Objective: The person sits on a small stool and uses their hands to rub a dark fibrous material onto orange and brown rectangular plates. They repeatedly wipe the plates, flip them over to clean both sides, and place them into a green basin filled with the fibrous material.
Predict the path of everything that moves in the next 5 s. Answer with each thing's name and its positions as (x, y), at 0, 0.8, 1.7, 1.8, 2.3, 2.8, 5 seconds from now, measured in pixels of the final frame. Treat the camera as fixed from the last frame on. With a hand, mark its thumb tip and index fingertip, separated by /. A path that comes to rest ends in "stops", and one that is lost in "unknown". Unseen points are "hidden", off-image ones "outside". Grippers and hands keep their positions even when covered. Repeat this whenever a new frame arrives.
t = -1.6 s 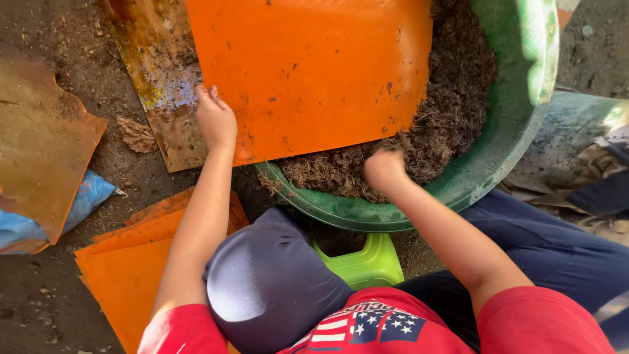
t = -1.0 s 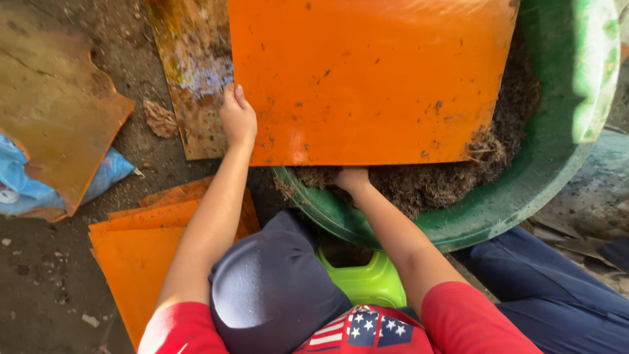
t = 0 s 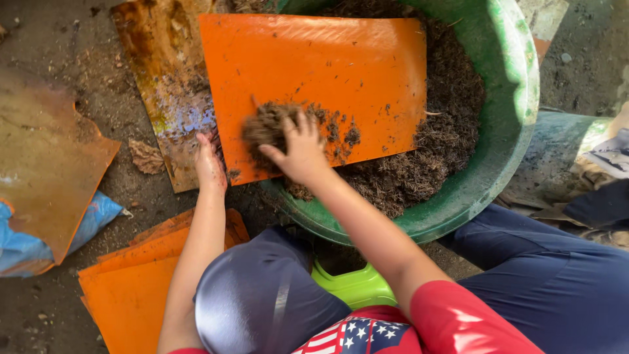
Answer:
smooth orange rectangular plate: (316, 92) (305, 102) (297, 101) (298, 101) (309, 88) (325, 93) (256, 28)
clump of dark fibrous material: (273, 130) (291, 130) (412, 112) (399, 129) (222, 140) (263, 14) hidden
left hand: (199, 132)/(218, 125) (193, 155)/(206, 145) (209, 159)/(205, 158) (208, 157)/(203, 156) (161, 157)/(174, 133) (218, 134)/(223, 130) outside
right hand: (263, 149)/(284, 112) (262, 142)/(282, 114) (393, 115)/(408, 103) (375, 127)/(389, 118) (202, 166)/(197, 140) (245, 29)/(254, 2) (416, 132)/(416, 103)

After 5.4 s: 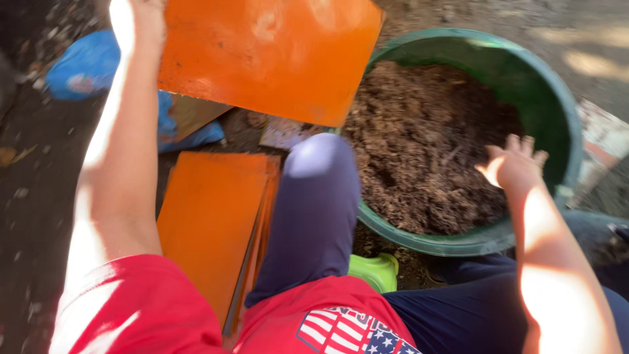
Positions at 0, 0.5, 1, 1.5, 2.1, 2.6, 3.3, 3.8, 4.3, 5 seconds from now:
smooth orange rectangular plate: (265, 49) (173, 240) (197, 242) stops
plate with brown and orange sides: (285, 133) (285, 133) (285, 133) (285, 133) (285, 133) (307, 48) (289, 25) (213, 20) (336, 50) (399, 72)
left hand: outside (118, 330)/(138, 331) (181, 254)/(164, 252) (311, 149)/(311, 148) (302, 146)/(304, 147) (293, 144)/(299, 138) (243, 69)/(230, 67) outside outside (311, 98)/(303, 91)
right hand: (476, 166)/(487, 146) (474, 174)/(482, 153) (472, 166)/(477, 145) (406, 202)/(419, 188) (405, 228)/(420, 210) (407, 228)/(423, 211) (403, 221)/(417, 203) (400, 216)/(409, 199) (402, 218)/(412, 206) (363, 217)/(372, 191)

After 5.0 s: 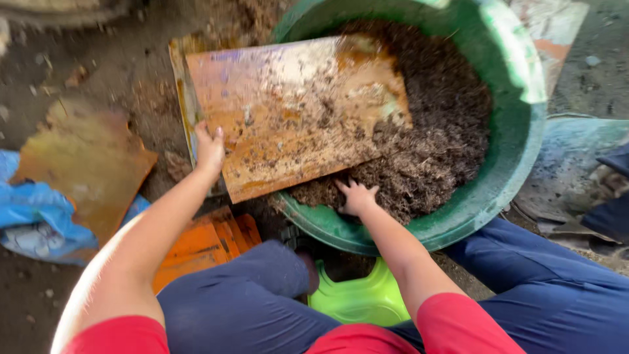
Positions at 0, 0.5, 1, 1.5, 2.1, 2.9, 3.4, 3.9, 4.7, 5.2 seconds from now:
plate with brown and orange sides: (297, 113) (311, 112) (312, 113) (311, 116) (311, 121) (306, 119) (312, 119) (312, 123) (300, 131) (310, 123)
clump of dark fibrous material: hidden (351, 187) (353, 186) (280, 149) (407, 111) (400, 123) (264, 115) (412, 90) (356, 43) (431, 87)
left hand: (219, 124)/(206, 118) (232, 127)/(218, 120) (235, 126)/(223, 118) (231, 136)/(224, 129) (230, 144)/(220, 134) (224, 129)/(213, 119) (228, 145)/(221, 135) (234, 153)/(225, 142) (224, 165)/(215, 149) (229, 160)/(221, 146)
right hand: (339, 213)/(336, 180) (344, 210)/(348, 187) (352, 205)/(350, 189) (266, 164)/(277, 131) (393, 117)/(412, 105) (383, 123)/(396, 106) (258, 134)/(256, 120) (396, 80)/(416, 76) (345, 52)/(345, 29) (419, 91)/(427, 69)

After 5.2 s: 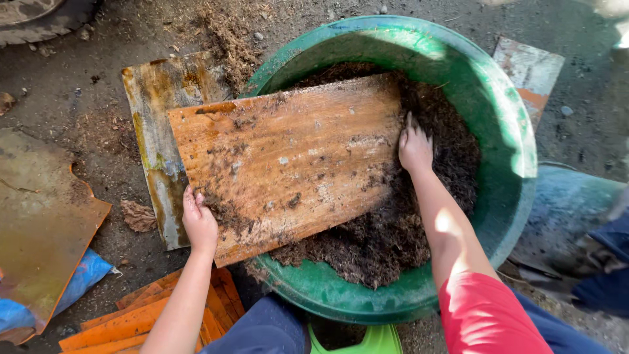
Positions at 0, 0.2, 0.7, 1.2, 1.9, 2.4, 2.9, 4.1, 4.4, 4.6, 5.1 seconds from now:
plate with brown and orange sides: (290, 162) (294, 161) (306, 150) (302, 150) (309, 149) (337, 160) (344, 170) (341, 167) (338, 169) (333, 167) (325, 167)
clump of dark fibrous material: (415, 128) (425, 163) (401, 209) (348, 202) (229, 136) (329, 101) (274, 101) (268, 178) (334, 217) (424, 202) (306, 178)
left hand: (199, 204)/(189, 188) (206, 195)/(196, 179) (220, 176)/(209, 162) (208, 175)/(203, 156) (210, 186)/(224, 170) (242, 187)/(230, 169) (238, 200)/(227, 177) (231, 200)/(216, 175) (231, 194)/(214, 173) (232, 194)/(217, 173) (229, 198)/(217, 180)
right hand: (403, 131)/(410, 109) (411, 167)/(418, 143) (387, 222)/(411, 195) (345, 221)/(356, 184) (220, 159)/(207, 140) (316, 113)/(316, 94) (259, 121)/(256, 98) (256, 195)/(250, 176) (319, 226)/(313, 217) (400, 198)/(411, 187) (288, 192)/(282, 170)

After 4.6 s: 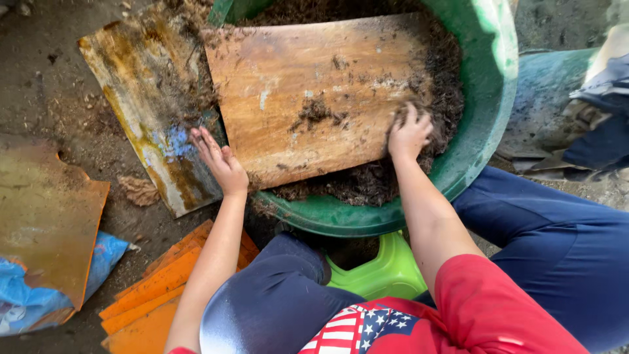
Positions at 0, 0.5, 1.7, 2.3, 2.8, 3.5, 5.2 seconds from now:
plate with brown and orange sides: (316, 98) (309, 101) (244, 129) (234, 137) (250, 138) (265, 116) outside
clump of dark fibrous material: (413, 118) (292, 114) (384, 88) (316, 56) (368, 36) (390, 132) hidden
left hand: (223, 144)/(202, 127) (221, 148)/(204, 133) (170, 174)/(151, 178) (175, 176)/(151, 185) (176, 180)/(156, 187) (186, 146)/(168, 151) outside
right hand: (389, 119)/(397, 107) (278, 131)/(266, 109) (367, 95)/(373, 77) (300, 64)/(294, 35) (356, 50)/(350, 21) (372, 144)/(381, 118) (358, 162)/(366, 145)

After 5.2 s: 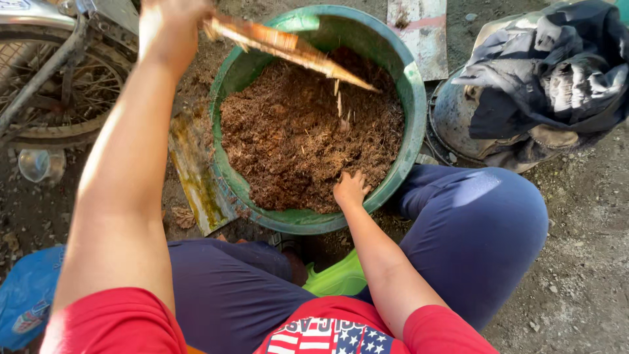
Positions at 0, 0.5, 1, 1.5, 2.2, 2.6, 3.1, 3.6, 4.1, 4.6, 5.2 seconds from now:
plate with brown and orange sides: (290, 49) (257, 91) (235, 114) (232, 112) (260, 144) (269, 144) (276, 148) (279, 149) (275, 158) (278, 159) (267, 152)
clump of dark fibrous material: hidden hidden hidden hidden (340, 188) (281, 167) (292, 137) (261, 144) (292, 89) (346, 115) (311, 152)
left hand: (195, 26)/(211, 31) (184, 88)/(190, 84) (171, 106)/(169, 98) (165, 103)/(166, 99) (185, 184)/(186, 160) (205, 183)/(217, 179) (215, 194)/(222, 196) (217, 197)/(223, 198) (213, 205)/(219, 207) (217, 203)/(224, 206) (211, 196)/(216, 196)
right hand: (335, 183)/(344, 170) (297, 217)/(286, 209) (285, 186)/(281, 171) (294, 183)/(285, 162) (346, 202)/(334, 190) (273, 182)/(284, 154) (283, 154)/(280, 141) (252, 154)/(247, 132) (281, 95)/(282, 78) (339, 116)/(341, 100) (306, 163)/(298, 144)

